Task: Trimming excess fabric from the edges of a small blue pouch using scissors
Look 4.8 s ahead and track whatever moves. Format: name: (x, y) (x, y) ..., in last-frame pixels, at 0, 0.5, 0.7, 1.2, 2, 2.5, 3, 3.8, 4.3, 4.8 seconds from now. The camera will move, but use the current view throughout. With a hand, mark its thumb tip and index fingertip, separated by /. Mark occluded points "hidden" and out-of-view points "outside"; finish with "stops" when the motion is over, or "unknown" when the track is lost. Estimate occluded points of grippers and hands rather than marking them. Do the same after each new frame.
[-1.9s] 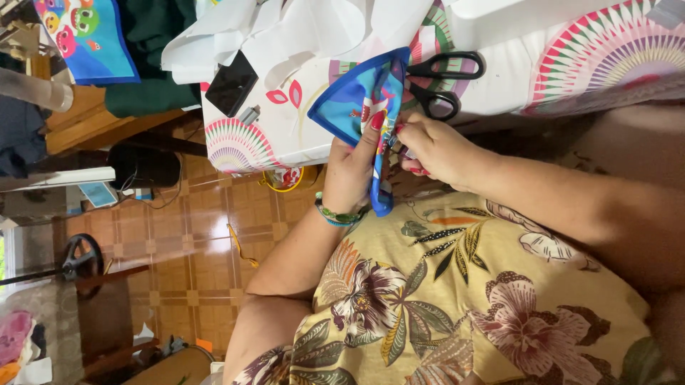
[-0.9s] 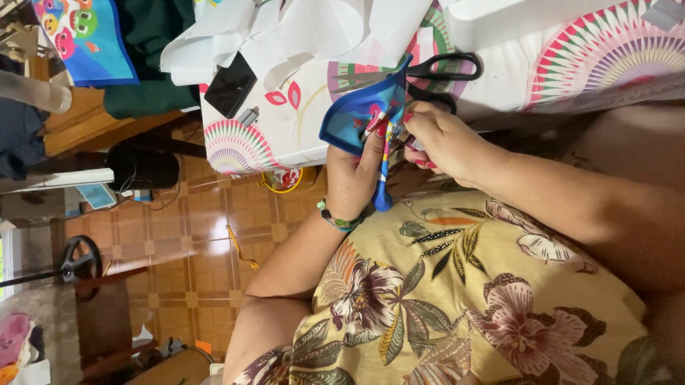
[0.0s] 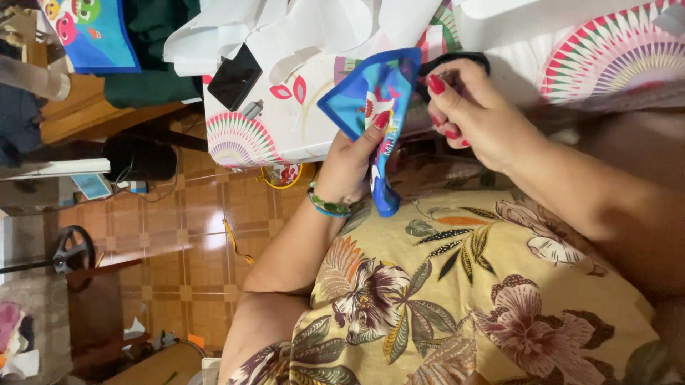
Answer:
blue shark-print pouch: (377, 109) (396, 101) (395, 100) (405, 99) (401, 102) (402, 102) (404, 107) (389, 118) (381, 118) (387, 118)
purple lighter: (447, 103) (460, 101) (454, 110) (456, 114) (459, 109) (463, 108) (464, 110) (459, 121) (435, 148) (429, 148)
left hand: (387, 121)/(394, 129) (402, 103)/(386, 123) (401, 103)/(382, 122) (404, 105)/(388, 120) (402, 112)/(384, 124) (400, 115)/(386, 127) (412, 129)/(404, 126) (408, 138)/(415, 139) (394, 125)/(392, 133) (395, 132)/(396, 120)
right hand: (431, 86)/(429, 86) (420, 111)/(427, 110) (412, 127)/(420, 124) (415, 111)/(430, 123) (420, 107)/(434, 119) (424, 108)/(432, 120) (423, 109)/(430, 115) (445, 97)/(438, 111) (416, 118)/(416, 150) (412, 122)/(415, 150)

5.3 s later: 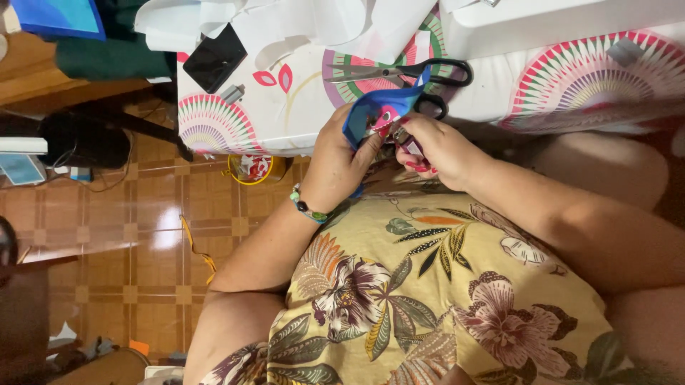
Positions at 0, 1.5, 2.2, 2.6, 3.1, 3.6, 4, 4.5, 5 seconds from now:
blue shark-print pouch: (381, 114) (378, 113) (381, 108) (384, 106) (355, 109) (347, 116) (344, 119) (346, 112) (349, 113)
purple lighter: (411, 147) (411, 146) (438, 112) (443, 109) (536, 72) (545, 73) stops
black-handled scissors: (390, 72) (390, 72) (390, 72) (390, 72) (390, 72) (359, 81) (409, 106) (417, 175) (417, 173)
left hand: (383, 129)/(378, 112) (383, 126)/(381, 114) (389, 121)/(388, 134) (393, 111)/(393, 112) (365, 121)/(371, 95) (359, 134)/(355, 111) (352, 136)/(353, 115) (350, 130)/(346, 129) (351, 130)/(340, 131)
right hand: (401, 124)/(391, 132) (405, 118)/(390, 123) (409, 112)/(420, 116) (409, 108)/(424, 120) (522, 90)/(535, 58) (442, 104)/(434, 79) (481, 142)/(482, 110) (488, 202)/(459, 168) (480, 195)/(452, 171)

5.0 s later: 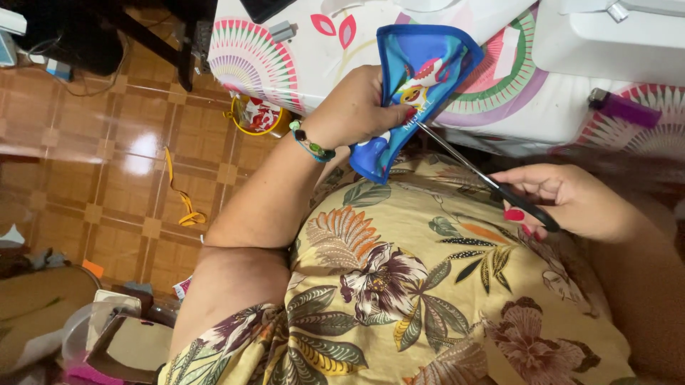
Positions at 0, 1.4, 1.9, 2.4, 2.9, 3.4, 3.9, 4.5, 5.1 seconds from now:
blue shark-print pouch: (414, 92) (419, 97) (417, 95) (418, 97) (410, 89) (394, 101) (412, 94) (427, 99) (412, 100)
purple lighter: (625, 109) (625, 109) (625, 109) (625, 109) (625, 109) (619, 105) (613, 101) (512, 159) (470, 154)
black-handled scissors: (487, 180) (486, 180) (487, 179) (487, 174) (515, 109) (486, 62) stops
left hand: (409, 111)/(399, 108) (412, 120)/(407, 107) (420, 124)/(426, 104) (419, 124)/(424, 105) (418, 107)/(419, 94) (406, 113)/(424, 145) (427, 115)/(424, 137) (443, 118)/(434, 129) (432, 121)/(438, 105)
right hand: (515, 213)/(489, 180) (512, 212)/(489, 180) (514, 212)/(491, 177) (511, 211)/(493, 170) (535, 155)/(546, 138) (571, 103)/(576, 89) (621, 120)/(629, 84) (508, 154)/(478, 135) (443, 169)/(437, 153)

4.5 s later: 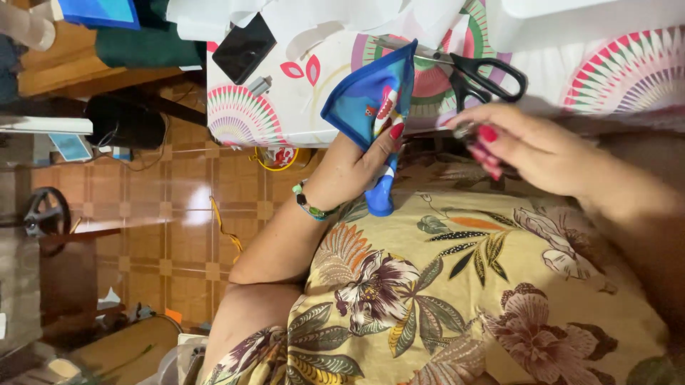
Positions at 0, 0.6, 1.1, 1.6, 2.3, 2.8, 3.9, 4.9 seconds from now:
purple lighter: (482, 145) (448, 148) (429, 152) (442, 146) (436, 154) (434, 152) (434, 151) (466, 158)
left hand: (397, 125)/(397, 135) (394, 129)/(399, 112) (403, 123)/(406, 114) (406, 122)/(411, 106) (411, 128)/(415, 110) (411, 126)/(416, 108) (413, 126)/(419, 106) (394, 102)/(401, 103)
right hand: (483, 140)/(449, 129) (427, 168)/(420, 154) (417, 133)/(409, 167) (422, 156)/(421, 157) (418, 132)/(417, 150) (425, 131)/(411, 132) (425, 127)/(413, 133) (442, 149)/(437, 114)

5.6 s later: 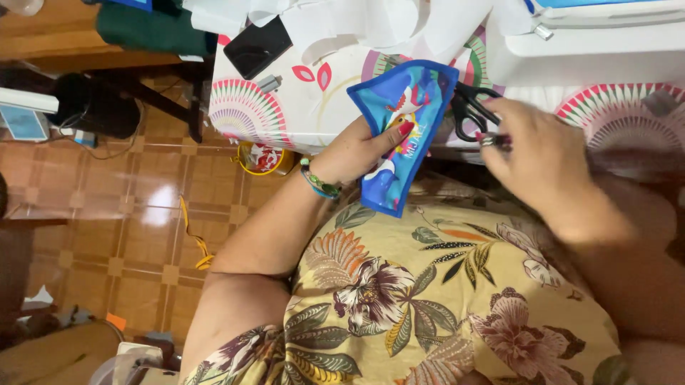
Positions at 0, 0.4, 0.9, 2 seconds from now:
blue shark-print pouch: (402, 120) (401, 133) (418, 134) (420, 92)
purple lighter: (496, 141) (576, 102) stops
left hand: (407, 127)/(419, 126) (402, 147)/(393, 144) (410, 151)/(407, 136) (341, 53)/(345, 44)
right hand: (485, 144)/(490, 106) (577, 128)/(588, 101) (444, 119)/(458, 105) (493, 56)/(497, 69)

